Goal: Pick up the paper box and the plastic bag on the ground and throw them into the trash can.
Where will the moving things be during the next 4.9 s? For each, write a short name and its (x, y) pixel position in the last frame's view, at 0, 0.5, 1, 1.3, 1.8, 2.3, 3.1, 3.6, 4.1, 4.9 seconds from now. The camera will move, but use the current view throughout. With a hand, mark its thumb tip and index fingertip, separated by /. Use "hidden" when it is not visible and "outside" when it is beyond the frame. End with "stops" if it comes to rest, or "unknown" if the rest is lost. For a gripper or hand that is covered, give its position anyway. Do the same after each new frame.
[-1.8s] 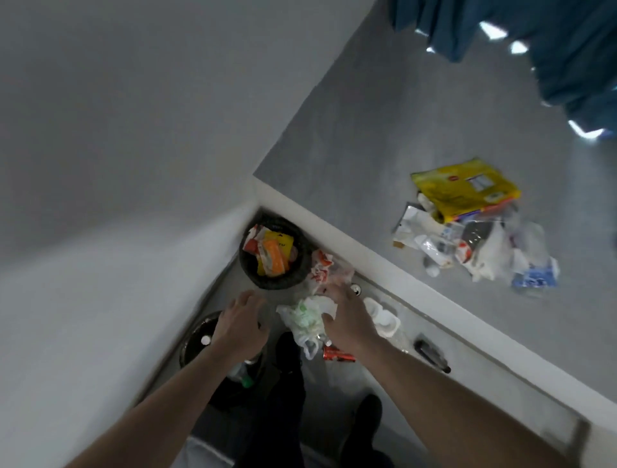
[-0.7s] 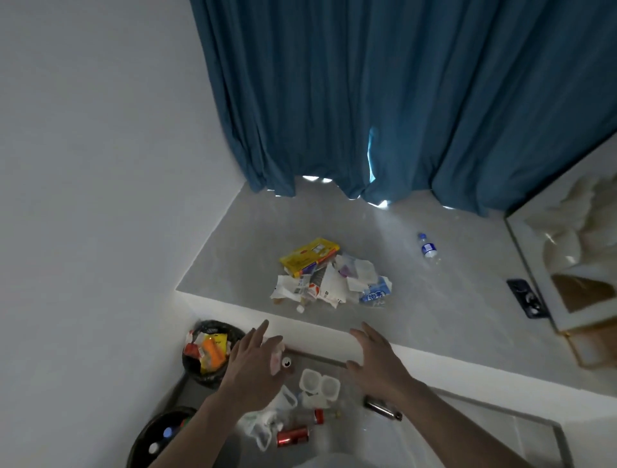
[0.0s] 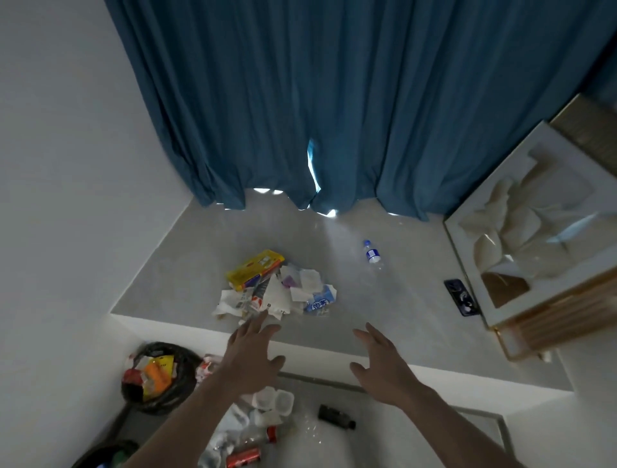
white paper tray with blue packet: (316, 291) (316, 291) (316, 291) (316, 291) (316, 291) (316, 291) (323, 287) (333, 289) (351, 288) (375, 273)
translucent white plastic bag: (277, 294) (277, 294) (277, 294) (277, 294) (277, 294) (277, 294) (299, 301) (300, 286) (299, 288) (325, 293)
left hand: (286, 354)/(281, 319) (316, 358)/(298, 331) (320, 324)/(306, 303) (329, 302)/(314, 288) (320, 279)/(309, 274) (309, 283)/(300, 282) (301, 306)/(292, 304) (292, 289)/(293, 286) (290, 288)/(289, 286) (313, 291)/(312, 291)
right hand: (353, 361)/(356, 325) (374, 333)/(367, 303) (384, 311)/(376, 286) (377, 286)/(369, 267) (366, 270)/(357, 257) (351, 288)/(345, 276) (322, 289)/(332, 284) (336, 289)/(339, 288) (353, 290)/(356, 287) (377, 278)/(379, 276)

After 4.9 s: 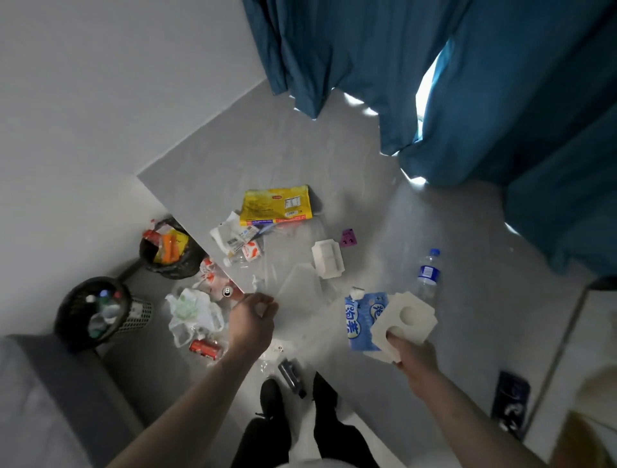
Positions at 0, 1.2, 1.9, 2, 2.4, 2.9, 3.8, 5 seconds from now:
white paper tray with blue packet: (390, 323) (231, 413) (157, 359) (142, 354) (114, 325) (100, 264) (161, 246) (179, 259)
translucent white plastic bag: (301, 309) (100, 440) (50, 393) (37, 386) (17, 341) outside (131, 237) (164, 236)
left hand: (275, 305)/(274, 304) outside outside outside outside outside (115, 230)/(116, 231) (150, 247)/(154, 248)
right hand: (385, 335)/(393, 331) (211, 457)/(225, 433) (136, 391)/(143, 375) (118, 383)/(130, 366) (88, 350)/(102, 336) (78, 280)/(86, 269) (150, 247)/(162, 248) (168, 261)/(181, 259)

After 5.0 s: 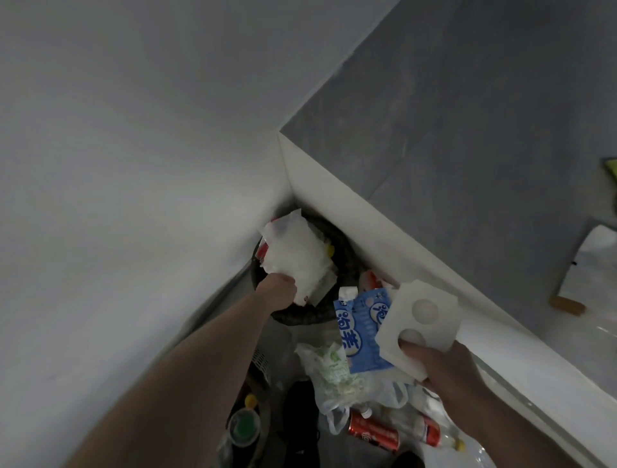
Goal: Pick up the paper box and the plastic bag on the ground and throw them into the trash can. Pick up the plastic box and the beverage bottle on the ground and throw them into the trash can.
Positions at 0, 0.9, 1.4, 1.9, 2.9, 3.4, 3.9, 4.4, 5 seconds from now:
white paper tray with blue packet: (398, 328) (313, 273) (318, 280) stops
translucent white plastic bag: (297, 253) (280, 255) stops
left hand: (292, 287)/(291, 282) (249, 302)/(254, 294) (228, 387)/(245, 362) unknown
right hand: (396, 345)/(408, 331) (315, 295)/(335, 280) (358, 403)/(361, 345) unknown

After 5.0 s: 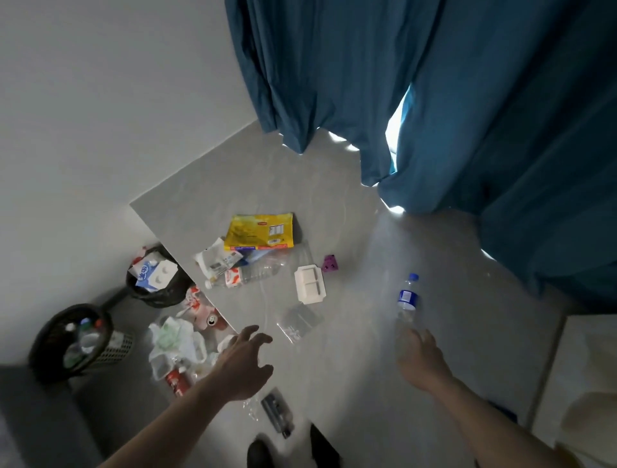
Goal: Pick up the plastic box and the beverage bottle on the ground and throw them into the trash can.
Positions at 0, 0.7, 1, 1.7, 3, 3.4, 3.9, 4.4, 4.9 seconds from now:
small white plastic box: (309, 284) (309, 284) (309, 284) (332, 277) (246, 376) (141, 426) outside outside outside
blue-capped Pepsi bottle: (408, 298) (408, 298) (416, 301) (395, 303) (342, 366) (257, 385) (175, 465) (72, 435) (64, 369)
left hand: (271, 366)/(272, 338) (306, 336)/(288, 313) (299, 313)/(302, 312) (325, 281)/(324, 275) (244, 395)/(232, 387) (129, 464)/(124, 462) outside outside outside
right hand: (401, 364)/(403, 336) (381, 350)/(383, 339) (397, 308)/(413, 296) (389, 307)/(396, 307) (335, 396)/(343, 351) (245, 426)/(252, 378) outside/(163, 460) outside/(55, 426) (11, 407)/(52, 360)

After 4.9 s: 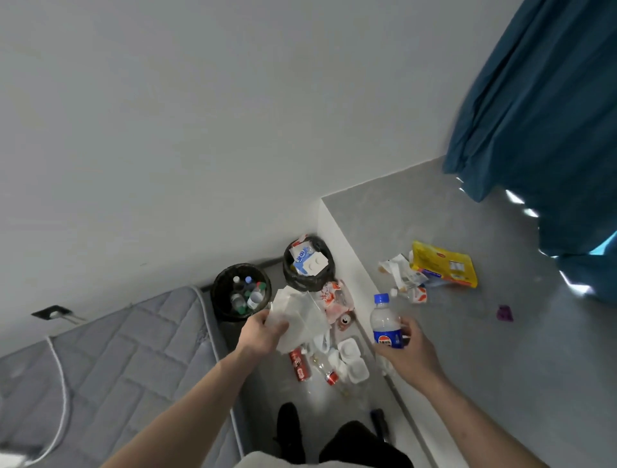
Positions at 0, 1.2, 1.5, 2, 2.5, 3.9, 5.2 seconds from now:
small white plastic box: (292, 314) (297, 241) (307, 248) (309, 255) stops
blue-capped Pepsi bottle: (387, 332) (333, 267) (332, 275) (328, 283) (317, 279) (224, 284) (229, 286)
left hand: (287, 323)/(281, 323) (292, 240)/(289, 239) (302, 247)/(299, 238) (298, 269)/(308, 257) (293, 267)/(297, 260) (228, 277)/(219, 276) (262, 280)/(261, 265)
right hand: (374, 348)/(393, 323) (322, 262)/(338, 254) (323, 273)/(336, 265) (320, 281)/(332, 271) (311, 277)/(320, 266) (273, 288)/(275, 278) (312, 289)/(322, 272)

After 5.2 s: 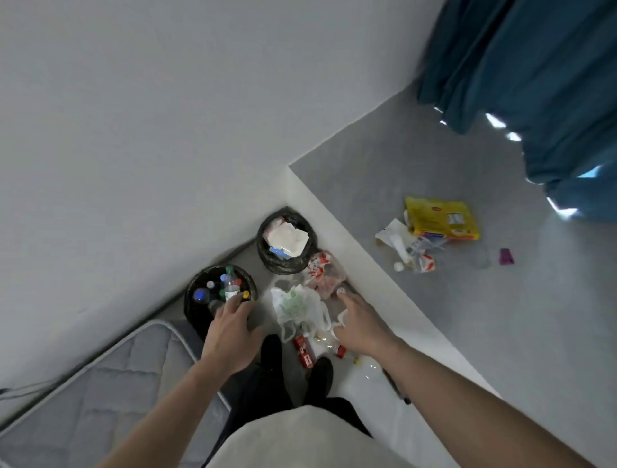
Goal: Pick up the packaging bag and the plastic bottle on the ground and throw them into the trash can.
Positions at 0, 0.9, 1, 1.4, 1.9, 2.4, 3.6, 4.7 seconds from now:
clear white-capped water bottle: (433, 262) (433, 262) (433, 262) (433, 262) (433, 262) (433, 262) (535, 310) (520, 309)
left hand: (263, 326)/(253, 300) (387, 344)/(387, 302) (413, 352)/(407, 310) (478, 395)/(461, 347) (450, 306)/(434, 290) (414, 283)/(413, 273) (485, 275)/(489, 248) (449, 234)/(453, 231)
right hand: (333, 324)/(336, 292) (471, 402)/(489, 363) (494, 410)/(508, 368) (573, 427)/(566, 380) (547, 345)/(543, 312) (496, 299)/(494, 278) (537, 305)/(560, 301) (525, 300)/(548, 303)

